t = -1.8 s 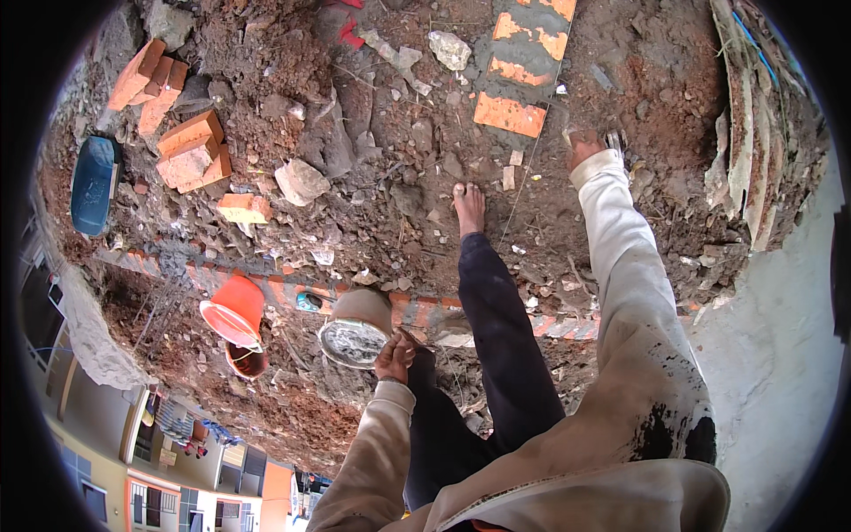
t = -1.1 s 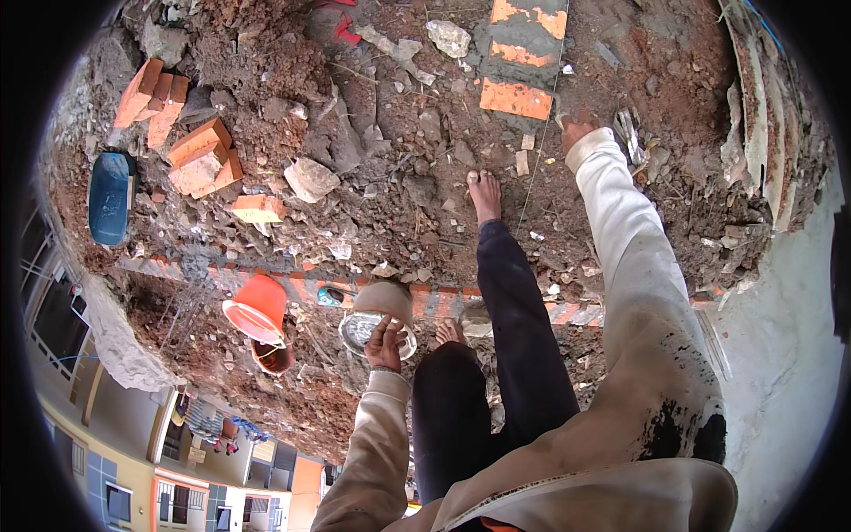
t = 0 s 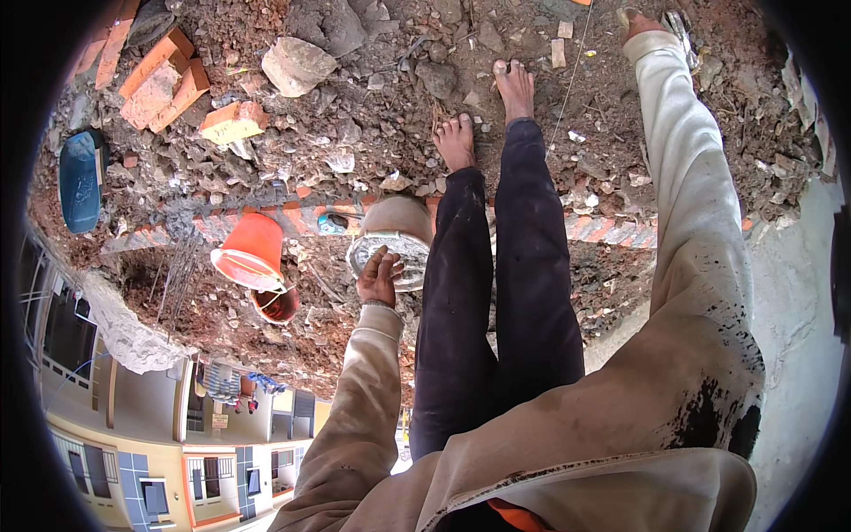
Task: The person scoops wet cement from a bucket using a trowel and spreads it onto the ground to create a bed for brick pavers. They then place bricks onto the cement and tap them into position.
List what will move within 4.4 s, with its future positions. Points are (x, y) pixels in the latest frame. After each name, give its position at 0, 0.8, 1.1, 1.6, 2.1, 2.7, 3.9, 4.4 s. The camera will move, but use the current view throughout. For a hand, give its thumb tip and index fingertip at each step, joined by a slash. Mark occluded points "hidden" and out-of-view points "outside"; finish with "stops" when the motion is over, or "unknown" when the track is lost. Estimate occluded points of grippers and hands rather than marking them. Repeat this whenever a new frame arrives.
steel trowel with wooden handle: (622, 16) outside (547, 0) (562, 6) (611, 203) (609, 190) (603, 145) (586, 108)
left hand: (386, 255)/(383, 247) (379, 242)/(375, 233) (385, 239)/(380, 229) (391, 236)/(385, 225) unknown
right hand: (626, 29)/(629, 15) (560, 12)/(561, 22) (559, 43)/(570, 42) (557, 35)/(559, 41) (585, 243)/(602, 240) (587, 234)/(602, 231) (580, 179)/(592, 177) (571, 143)/(583, 142)

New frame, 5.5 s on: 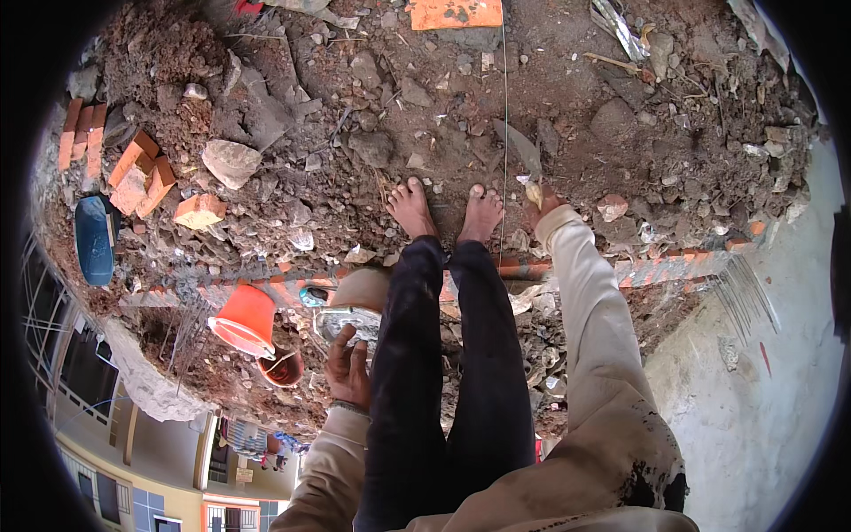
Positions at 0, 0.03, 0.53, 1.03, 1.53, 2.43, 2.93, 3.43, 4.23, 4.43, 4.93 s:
steel trowel with wooden handle: (524, 157) (532, 155) (558, 181) (529, 153) (492, 150) (497, 157) (496, 162) (556, 83) (544, 93) (543, 97) (510, 110)
left hand: (360, 341)/(349, 325) (362, 343)/(351, 326) (371, 341)/(363, 326) (370, 341)/(365, 329) (379, 345)/(375, 332) (377, 342)/(374, 331) stops
right hand: (523, 197)/(537, 190) (526, 202)/(539, 194) (539, 222)/(557, 217) (527, 199)/(542, 194) (474, 200)/(491, 196) (489, 198)/(506, 187) (490, 211)/(506, 195) (537, 134)/(553, 128) (533, 144)/(548, 136) (533, 148)/(545, 142) (495, 159)/(516, 152)

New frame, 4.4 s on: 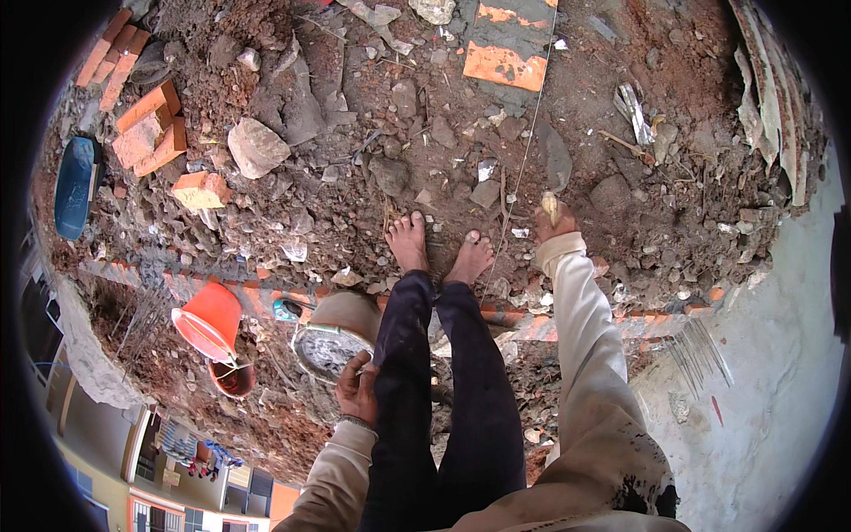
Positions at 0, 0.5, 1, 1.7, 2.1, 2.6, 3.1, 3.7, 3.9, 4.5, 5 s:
steel trowel with wooden handle: (556, 168) (522, 173) (465, 150) (503, 194) (477, 193) (457, 251) (543, 284) (496, 242) (494, 230) (420, 254) (342, 362)
left hand: (369, 367)/(366, 356) (364, 367)/(359, 356) (366, 366)/(364, 355) (366, 362)/(363, 352) (369, 361)/(365, 350) (358, 370)/(355, 359) (361, 380)/(355, 364) (338, 371)/(334, 358) (346, 387)/(341, 375) (409, 459)/(409, 452) (353, 408)/(354, 402)
right hand: (538, 211)/(548, 207) (500, 215)/(519, 212) (502, 214)/(503, 185) (500, 231)/(514, 216) (479, 245)/(493, 228) (466, 299)/(481, 286) (527, 341)/(541, 327) (495, 313)/(507, 292) (518, 322)/(525, 304) (496, 307)/(490, 286) (378, 378)/(358, 350)

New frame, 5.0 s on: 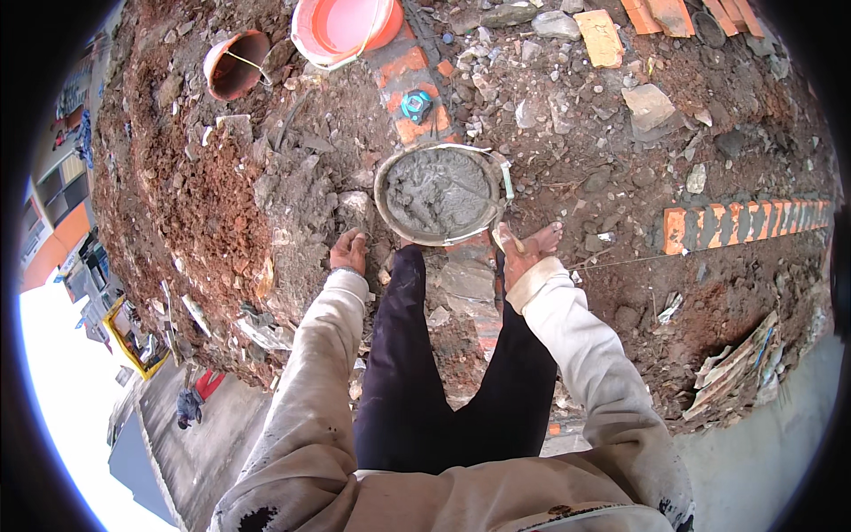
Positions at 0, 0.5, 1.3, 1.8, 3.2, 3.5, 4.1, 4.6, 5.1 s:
steel trowel with wooden handle: (481, 213) (450, 203) (458, 202) (441, 210) (611, 258) (529, 276) (474, 210) (461, 238) (562, 258)
grey cement bucket: (437, 194) (454, 197) (455, 194) (447, 189) (432, 168) (418, 175) (448, 189) (455, 190) (434, 178)
left hand: (360, 236)/(359, 230) (396, 191)/(395, 191) (395, 186)/(394, 190) (391, 181)/(393, 190) (369, 165)/(374, 162) (357, 173)/(362, 172) (389, 182)/(394, 172) (393, 192)/(401, 181) (360, 178)/(370, 168)
right hand: (505, 259)/(514, 227) (455, 252)/(464, 225) (447, 221)/(459, 208) (431, 222)/(446, 218) (593, 277)/(589, 265) (539, 319)/(533, 302) (484, 249)/(485, 226) (464, 261)/(463, 238) (576, 308)/(576, 278)

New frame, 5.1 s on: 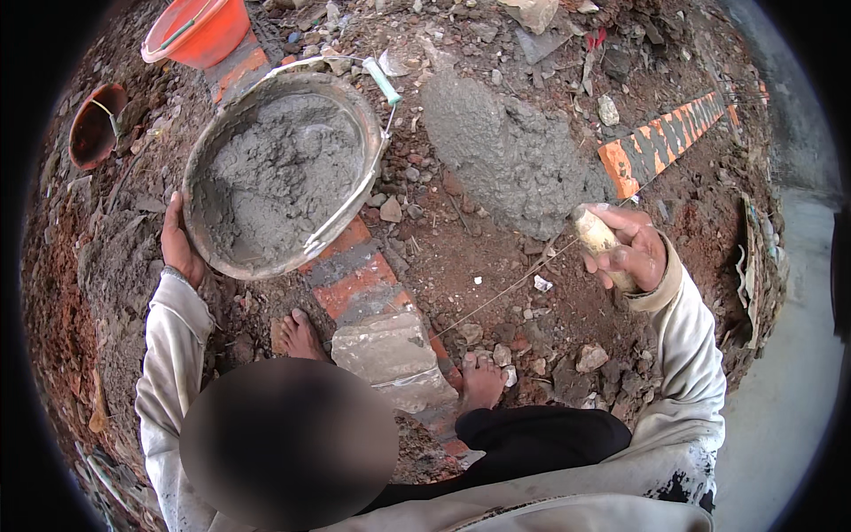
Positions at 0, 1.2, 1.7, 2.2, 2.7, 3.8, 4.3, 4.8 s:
steel trowel with wooden handle: (539, 186) (344, 77) (382, 203) (370, 209) (561, 199) (390, 223) (394, 205) (520, 230)
grey cement bucket: (283, 173) (294, 178) (304, 194) (295, 190) (293, 176) (306, 192) (305, 179) (293, 177)
left hand: (179, 194)/(196, 185) (219, 158)/(232, 141) (243, 183)/(252, 156) (213, 190)/(228, 163) (192, 203)/(206, 186) (250, 177)/(258, 148) (224, 166)/(234, 141) (194, 194)/(204, 179)
right hand: (612, 260)/(580, 210) (428, 116)/(405, 86) (389, 225)/(388, 211) (396, 236)/(390, 221) (611, 219)/(591, 189) (392, 242)/(395, 239) (426, 227)/(420, 211) (566, 240)/(540, 219)

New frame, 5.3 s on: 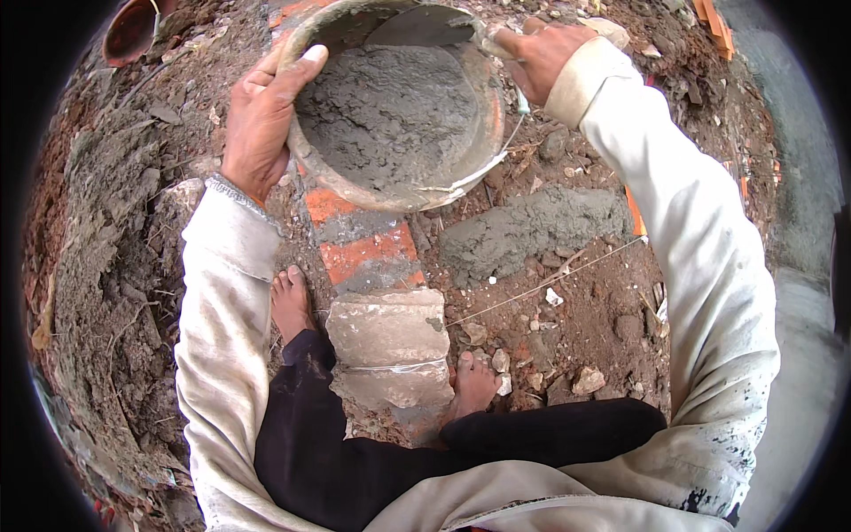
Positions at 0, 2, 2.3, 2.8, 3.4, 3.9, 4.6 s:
steel trowel with wooden handle: (439, 29) (616, 240) (613, 228) (615, 232) (603, 219) (622, 229) (612, 263)
grey cement bucket: (392, 106) (306, 110) (306, 111) (301, 112) (297, 113) stops
left hand: (310, 53)/(317, 35) (203, 115)/(220, 106) (211, 114)/(226, 108) (209, 116)/(223, 108) (205, 117)/(219, 110) stops
right hand: (519, 68)/(504, 43) (609, 285)/(600, 262) (607, 253)/(596, 244) (615, 255)/(619, 260) (610, 242)/(615, 246) (631, 249)/(634, 255) (631, 280)/(624, 292)

